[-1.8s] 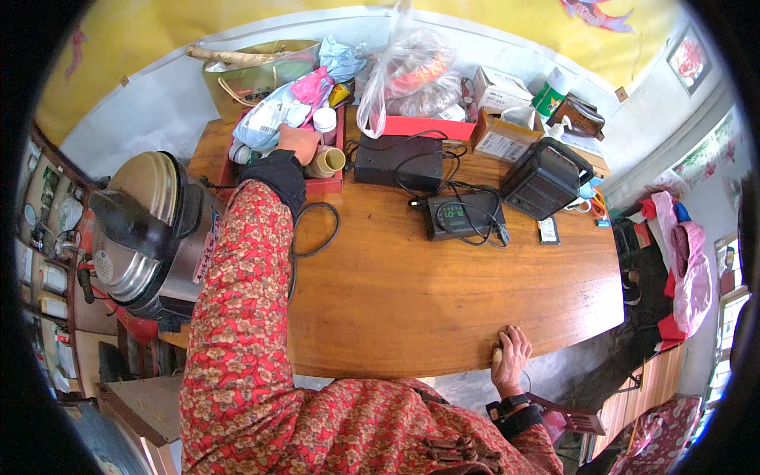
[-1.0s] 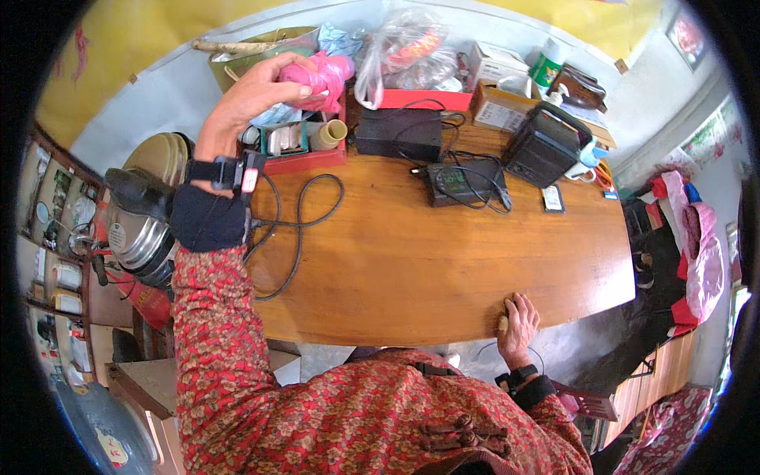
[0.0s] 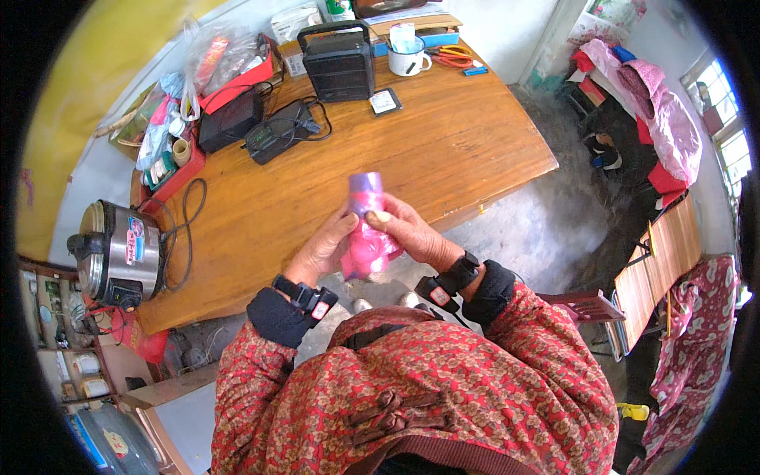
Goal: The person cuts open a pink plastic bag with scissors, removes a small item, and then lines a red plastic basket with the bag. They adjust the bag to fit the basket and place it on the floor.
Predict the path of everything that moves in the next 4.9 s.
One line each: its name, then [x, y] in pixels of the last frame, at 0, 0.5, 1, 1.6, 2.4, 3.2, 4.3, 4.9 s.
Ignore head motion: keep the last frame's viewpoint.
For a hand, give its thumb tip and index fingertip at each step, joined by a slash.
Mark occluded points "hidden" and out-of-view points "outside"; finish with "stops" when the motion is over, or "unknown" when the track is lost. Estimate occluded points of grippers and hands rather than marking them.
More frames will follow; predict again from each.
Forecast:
roll of pink plastic bags: [366, 220] [352, 223] [326, 219] [287, 227] [267, 216] [290, 216] stops
pink plastic bag: hidden hidden hidden [326, 217] [341, 203] [395, 193] stops
scissors with yellow and orange handles: [450, 55] [450, 55] [450, 55] [450, 55] [450, 55] [450, 55] [479, 94] [462, 105]
left hand: [356, 215]/[373, 203] [346, 211]/[357, 208] [303, 206]/[330, 204] [257, 210]/[299, 197] [253, 204]/[283, 192] [294, 200]/[290, 199] stops
right hand: [373, 213]/[360, 204] [356, 241]/[370, 217] [346, 224]/[351, 217] [364, 191]/[363, 197] [431, 178]/[438, 182] [485, 90]/[487, 80] [496, 110]/[495, 98] [472, 84]/[469, 74]

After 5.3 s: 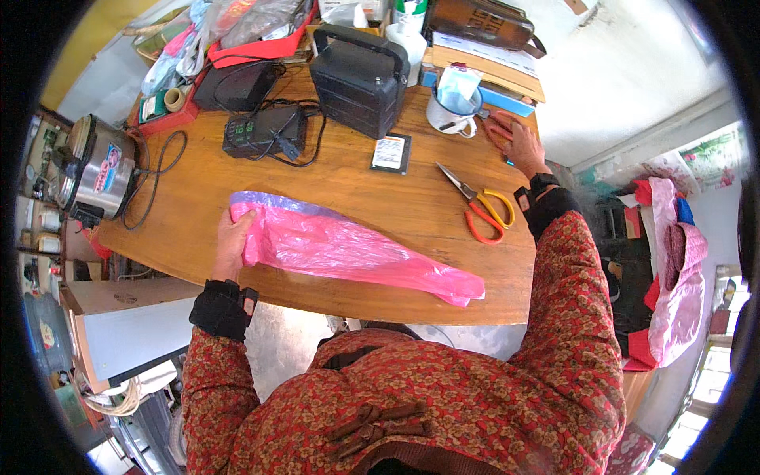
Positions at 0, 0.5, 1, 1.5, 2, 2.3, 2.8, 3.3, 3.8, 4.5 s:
roll of pink plastic bags: [245, 228] [245, 226] [247, 223] [244, 233] [230, 240] [229, 243] [227, 263] stops
pink plastic bag: [354, 252] [351, 251] [359, 236] [365, 212] [358, 211] [358, 211] [354, 214] [350, 213] [353, 214] [357, 214]
large red-handled scissors: [499, 127] [501, 130] [564, 183] [387, 315] [412, 284] [345, 331] [295, 332] [298, 337] [293, 335] [283, 324]
left hand: [253, 211]/[248, 205] [253, 211]/[248, 206] [256, 208]/[254, 202] [249, 214]/[256, 209] [230, 222]/[240, 219] [229, 224]/[239, 219] [226, 244]/[233, 238] [221, 248]/[230, 242] [224, 251]/[228, 246] [229, 251]/[230, 246]
right hand: [503, 138]/[509, 129] [509, 138]/[515, 129] [560, 196]/[566, 189] [379, 342]/[383, 318] [402, 292]/[429, 287] [340, 358]/[341, 333] [285, 346]/[288, 339] [303, 358]/[293, 345] [296, 358]/[292, 341] [283, 334]/[281, 342]

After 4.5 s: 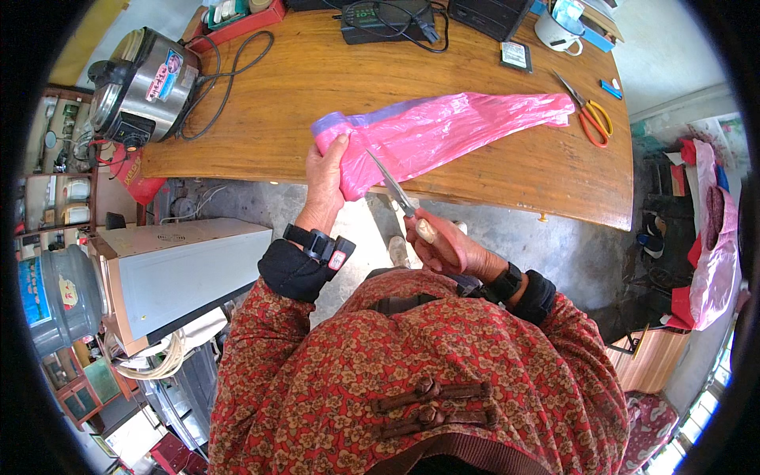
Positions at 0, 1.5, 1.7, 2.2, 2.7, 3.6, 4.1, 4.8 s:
roll of pink plastic bags: [340, 154] [347, 157] [348, 157] [310, 141] [484, 86] [547, 62] stops
pink plastic bag: [449, 128] [457, 126] [456, 126] [444, 134] [444, 134] [427, 128] [453, 106] [400, 133]
large red-handled scissors: [416, 214] [386, 178] [392, 171] [524, 152] [603, 139] [593, 123] [600, 123] [600, 123]
left hand: [345, 135]/[340, 134] [351, 139]/[349, 135] [353, 138]/[349, 134] [299, 122]/[314, 124] [483, 66]/[483, 72] [469, 115]/[459, 111] [443, 116]/[453, 117] [402, 96]/[406, 99]
right hand: [422, 221]/[407, 239] [398, 168]/[382, 201] [400, 163]/[386, 193] [511, 163]/[521, 154] [603, 157]/[610, 147] [592, 134]/[599, 117] [559, 79]/[536, 62] [519, 125]/[515, 97]

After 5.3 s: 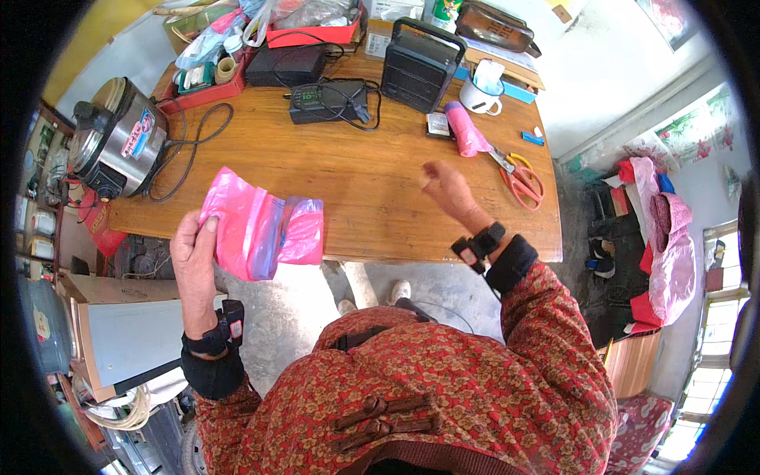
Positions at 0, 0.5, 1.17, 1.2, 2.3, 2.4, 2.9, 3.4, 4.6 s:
pink plastic bag: [255, 228] [315, 237] [363, 235] [365, 236] [326, 239] [323, 241] [330, 251] [339, 252] [282, 278]
small black packet with yellow front and white label: [438, 125] [437, 122] [417, 160] [414, 163] [480, 109] [500, 92] [487, 30] [391, 3] hidden
left hand: [216, 219]/[223, 213] [289, 221]/[294, 221] [380, 193]/[379, 178] [385, 191]/[385, 177] [345, 215]/[343, 208] [345, 217]/[343, 210] [351, 219]/[348, 212] [354, 220]/[352, 211] [215, 358]/[210, 346]
right hand: [418, 180]/[423, 168] [428, 134]/[442, 124] [429, 152]/[416, 151] [425, 155]/[414, 154] [482, 122]/[477, 115] [500, 106]/[497, 100] [494, 35]/[488, 35] [408, 9]/[406, 4] [246, 335]/[249, 326]

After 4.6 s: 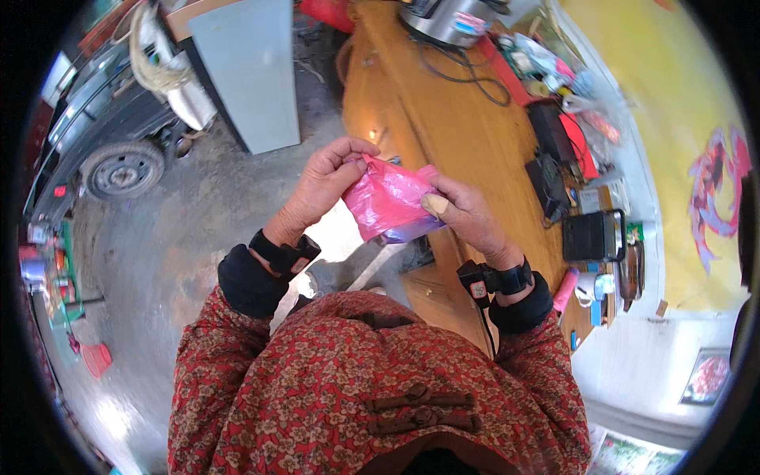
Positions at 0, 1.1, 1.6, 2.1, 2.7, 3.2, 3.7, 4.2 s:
pink plastic bag: [389, 199] [258, 175] [278, 182] [256, 186] [155, 253] [118, 305] [79, 285] [72, 315]
left hand: [365, 165]/[376, 156] [221, 159]/[225, 155] [259, 175]/[264, 180] [213, 198]/[215, 194] [128, 257]/[128, 254] [96, 330]/[104, 325] [73, 294]/[80, 290] [72, 326]/[76, 322]
right hand: [427, 199]/[421, 196] [278, 158]/[293, 154] [280, 163]/[286, 162] [286, 157]/[294, 164] [150, 245]/[155, 239] [102, 287]/[106, 287] [71, 275]/[73, 276] [75, 322]/[74, 315]

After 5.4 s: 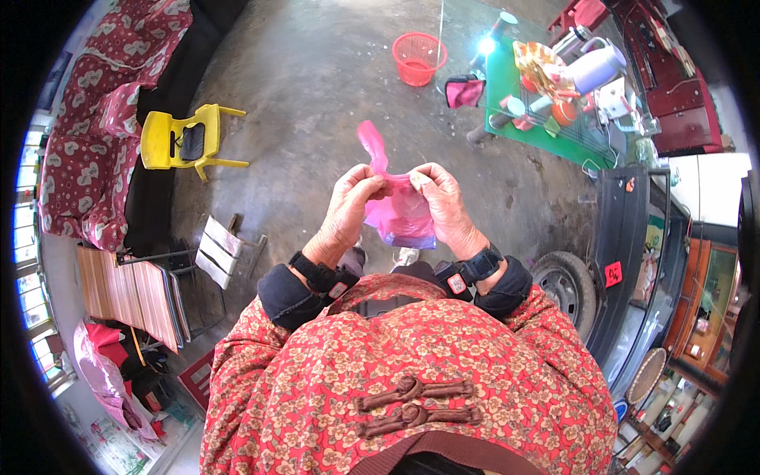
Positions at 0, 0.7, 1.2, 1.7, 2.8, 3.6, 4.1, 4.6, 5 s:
pink plastic bag: [398, 202] [311, 71] [318, 12] outside outside [395, 17] [432, 32] [410, 41] [422, 47]
red plastic basket: [418, 58] [418, 58] [418, 58] [418, 58] [418, 58] [418, 58] [421, 57] [409, 24] [409, 24]
left hand: [378, 177]/[382, 181] [300, 50]/[306, 52] [269, 23]/[272, 25] outside outside [407, 9]/[406, 15] [441, 20]/[443, 24] [427, 37]/[428, 43] [429, 17]/[430, 23]
right hand: [416, 175]/[412, 176] [331, 51]/[327, 50] outside outside outside [379, 63]/[375, 67] [414, 76]/[415, 84] [411, 44]/[425, 49] [422, 50]/[430, 50]

